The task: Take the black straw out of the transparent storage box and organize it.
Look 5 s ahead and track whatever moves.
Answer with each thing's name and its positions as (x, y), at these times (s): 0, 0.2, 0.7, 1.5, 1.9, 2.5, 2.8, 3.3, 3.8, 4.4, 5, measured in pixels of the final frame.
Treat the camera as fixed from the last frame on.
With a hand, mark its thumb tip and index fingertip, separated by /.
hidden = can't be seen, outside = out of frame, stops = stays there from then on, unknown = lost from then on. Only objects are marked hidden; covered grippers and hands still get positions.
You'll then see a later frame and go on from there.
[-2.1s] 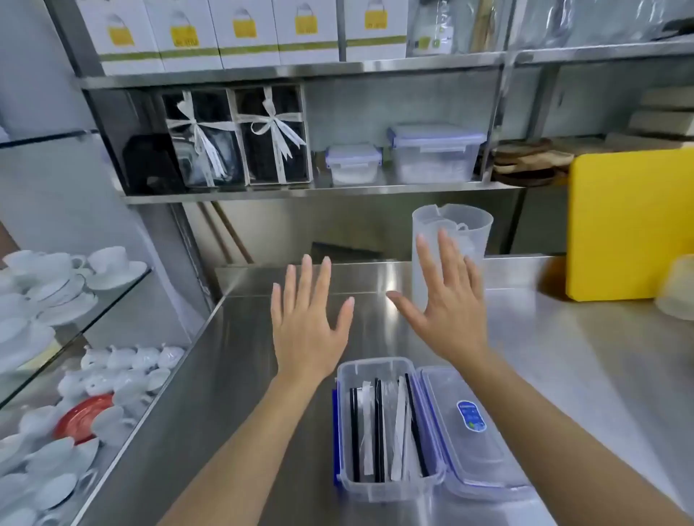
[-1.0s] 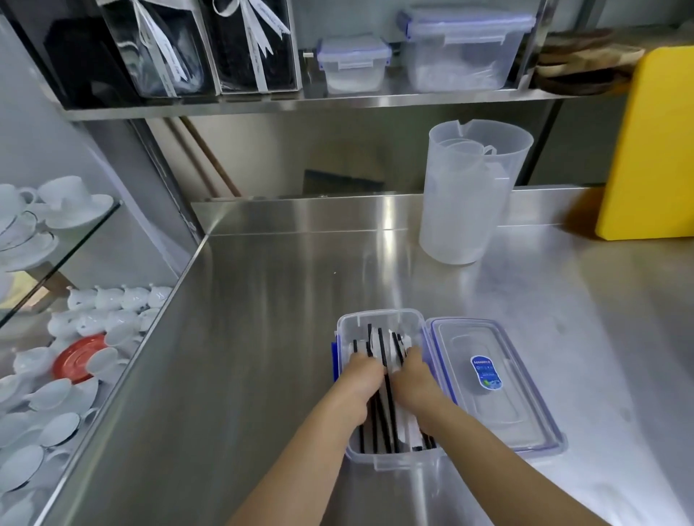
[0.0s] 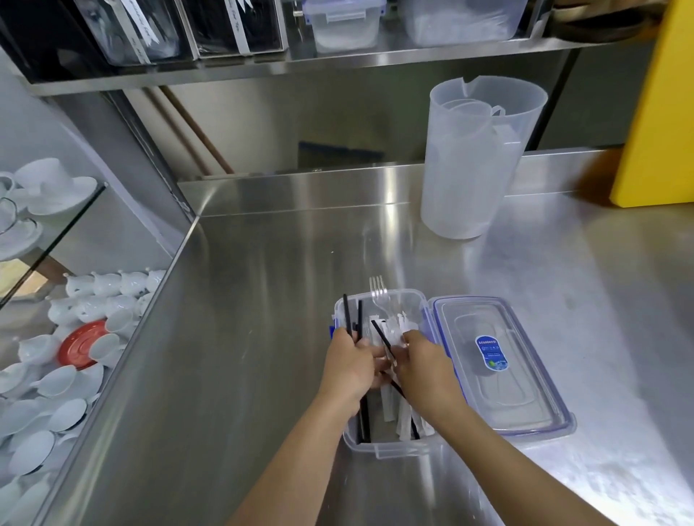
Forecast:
bunch of black straws: (357, 358) (334, 359) (313, 367) (346, 362) (317, 356) (303, 360) (311, 353) (328, 377) (317, 367) stops
bunch of transparent forks: (388, 331) (394, 362) (371, 380) stops
left hand: (363, 337)/(369, 339) (338, 327)/(341, 332) (327, 333)/(332, 339) (359, 314)/(380, 319) (334, 310)/(343, 314) (335, 320)/(350, 306) (342, 314)/(359, 303) (371, 340)/(387, 333) (344, 331)/(356, 320) (348, 333)/(358, 324) (350, 333)/(361, 326)
right hand: (402, 347)/(402, 353) (416, 363)/(415, 329) (363, 370)/(367, 369) (360, 340)/(365, 350) (390, 315)/(385, 320) (393, 319)/(392, 316) (393, 268)/(395, 280) (352, 308)/(365, 316) (390, 354)/(379, 347) (411, 350)/(403, 337) (397, 344)/(399, 345)

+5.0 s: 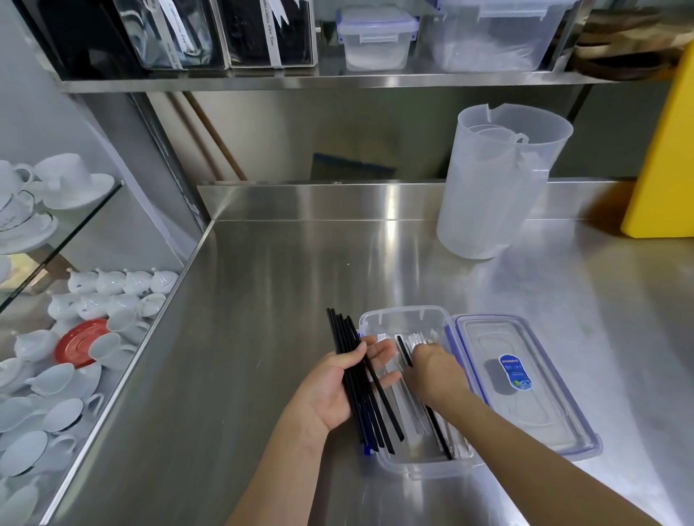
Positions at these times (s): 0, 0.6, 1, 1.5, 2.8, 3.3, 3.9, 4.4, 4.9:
bunch of black straws: (361, 381) (375, 374) (349, 336) (354, 334) (385, 372) (382, 371) (380, 372) (399, 342) (425, 359)
bunch of transparent forks: (404, 396) (404, 396) (404, 396) hidden (425, 395) (422, 389) (436, 393) (452, 400) (452, 400)
bunch of white wrapped straws: (441, 401) (443, 407) (443, 407) hidden (456, 410) (456, 399) (464, 402) (506, 405) (506, 405)
left hand: (373, 348)/(385, 342) (387, 337)/(401, 334) (344, 302)/(351, 297) (350, 303)/(359, 308) (398, 351)/(400, 351) (394, 350)/(395, 350) (395, 349)/(394, 352) (420, 334)/(415, 333) (427, 357)/(443, 355)
right hand: (415, 361)/(416, 362) (383, 339)/(395, 350) (423, 312)/(399, 322) (426, 328)/(398, 329) (404, 379)/(389, 360) (414, 412)/(411, 394) (418, 382)/(417, 379) (415, 302)/(405, 291) (381, 335)/(414, 351)

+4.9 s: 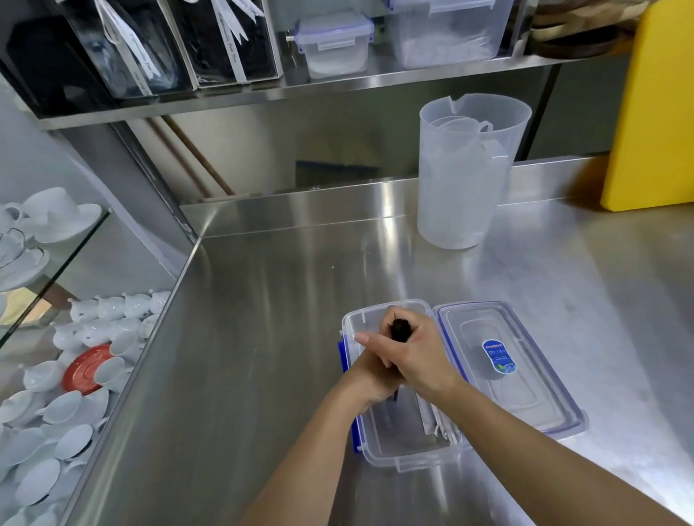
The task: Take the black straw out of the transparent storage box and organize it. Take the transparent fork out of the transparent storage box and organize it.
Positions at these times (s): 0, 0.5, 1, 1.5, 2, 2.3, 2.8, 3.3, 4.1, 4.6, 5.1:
bunch of black straws: (398, 352) (398, 378) (380, 396) stops
bunch of transparent forks: (425, 407) (425, 407) (425, 407) (425, 407) (425, 407) (425, 407) (421, 390) (404, 372) (338, 339) stops
left hand: (407, 351)/(421, 347) (367, 329)/(373, 308) (349, 323)/(361, 325) (377, 373)/(383, 352) (374, 378)/(377, 373) (371, 378)/(375, 373) (376, 381)/(388, 364) (377, 352)/(383, 361) (358, 315)/(361, 324) (364, 324)/(368, 329) (359, 318)/(370, 328)
right hand: (353, 334)/(387, 346) (361, 312)/(384, 330) (385, 367)/(375, 367) (385, 375)/(374, 381) (394, 376)/(379, 382) (390, 379)/(380, 389) (421, 340)/(407, 328) (414, 323)/(412, 315) (395, 347)/(401, 334) (415, 353)/(407, 341) (411, 321)/(412, 317)

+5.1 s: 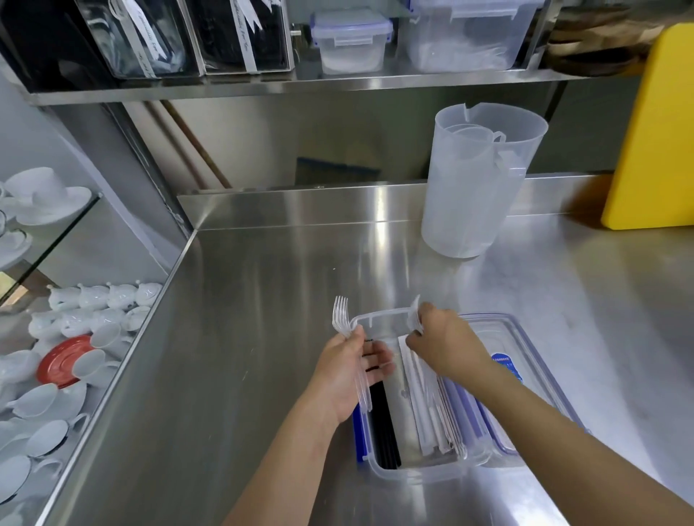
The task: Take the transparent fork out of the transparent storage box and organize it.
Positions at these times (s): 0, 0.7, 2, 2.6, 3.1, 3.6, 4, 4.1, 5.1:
bunch of transparent forks: (355, 352) (369, 369) (390, 395) (398, 395) (398, 400) stops
left hand: (366, 325)/(377, 336) (387, 331)/(400, 356) (399, 334)/(414, 377) (384, 394)/(387, 397) (390, 397)/(387, 403) (390, 396)/(382, 405) (389, 398)/(379, 410) (389, 398)/(376, 412) (395, 401)/(383, 409)
right hand: (419, 330)/(419, 326) (393, 332)/(395, 304) (400, 330)/(394, 330) (389, 340)/(386, 342) (384, 348)/(385, 346) (384, 348)/(385, 348) (380, 345)/(387, 347) (380, 345)/(386, 347) (424, 354)/(423, 368)

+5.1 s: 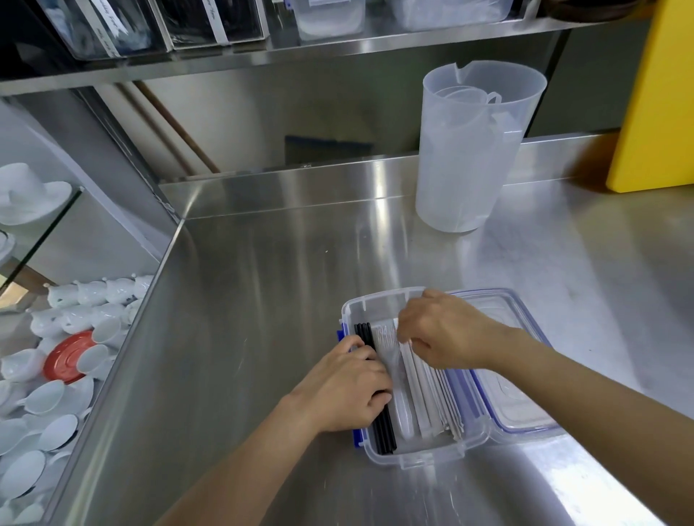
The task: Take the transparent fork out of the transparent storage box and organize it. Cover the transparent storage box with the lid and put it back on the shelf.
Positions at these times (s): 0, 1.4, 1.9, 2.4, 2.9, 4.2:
clear lid with blue label: (507, 360) (507, 360) (514, 359) (500, 355) (512, 287) (409, 366)
left hand: (391, 385)/(380, 393) (388, 389)/(377, 393) (443, 272)/(438, 266) (478, 295)/(450, 290) (455, 207)/(464, 200) (360, 332)/(346, 318)
right hand: (419, 336)/(419, 350) (426, 388)/(425, 385) (542, 406)/(522, 310) (536, 438)/(554, 346) (541, 384)/(579, 279) (464, 387)/(470, 353)

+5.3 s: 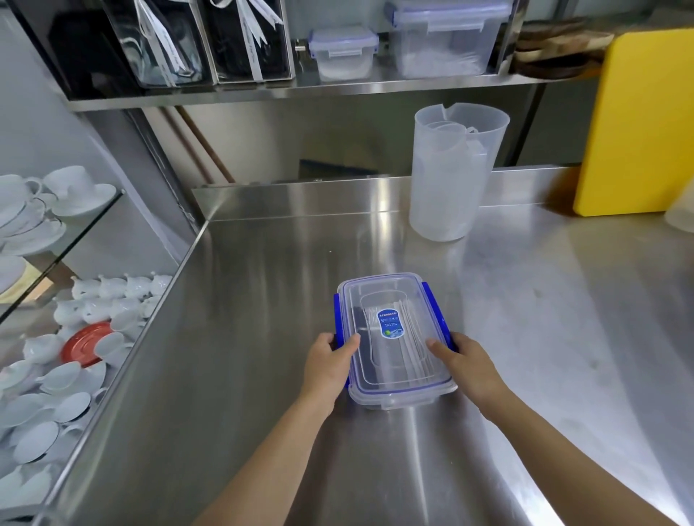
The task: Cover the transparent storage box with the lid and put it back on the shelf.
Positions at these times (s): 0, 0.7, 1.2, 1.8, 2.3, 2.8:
bunch of black straws: (363, 349) (363, 349) (361, 339) (343, 225) (322, 63) (319, 29)
transparent storage box: (394, 349) (393, 348) (392, 338) (379, 219) (357, 38) (345, 8)
clear lid with blue label: (393, 333) (392, 333) (391, 321) (378, 199) (357, 5) outside
bunch of white wrapped straws: (413, 343) (413, 343) (411, 332) (399, 216) hidden hidden
left hand: (356, 333)/(351, 339) (367, 337)/(356, 318) (379, 383)/(360, 337) (352, 245)/(343, 211) (328, 32)/(322, 31) outside
right hand: (428, 338)/(427, 337) (424, 342)/(425, 323) (415, 382)/(422, 314) (401, 251)/(416, 194) (380, 35)/(391, 5) outside

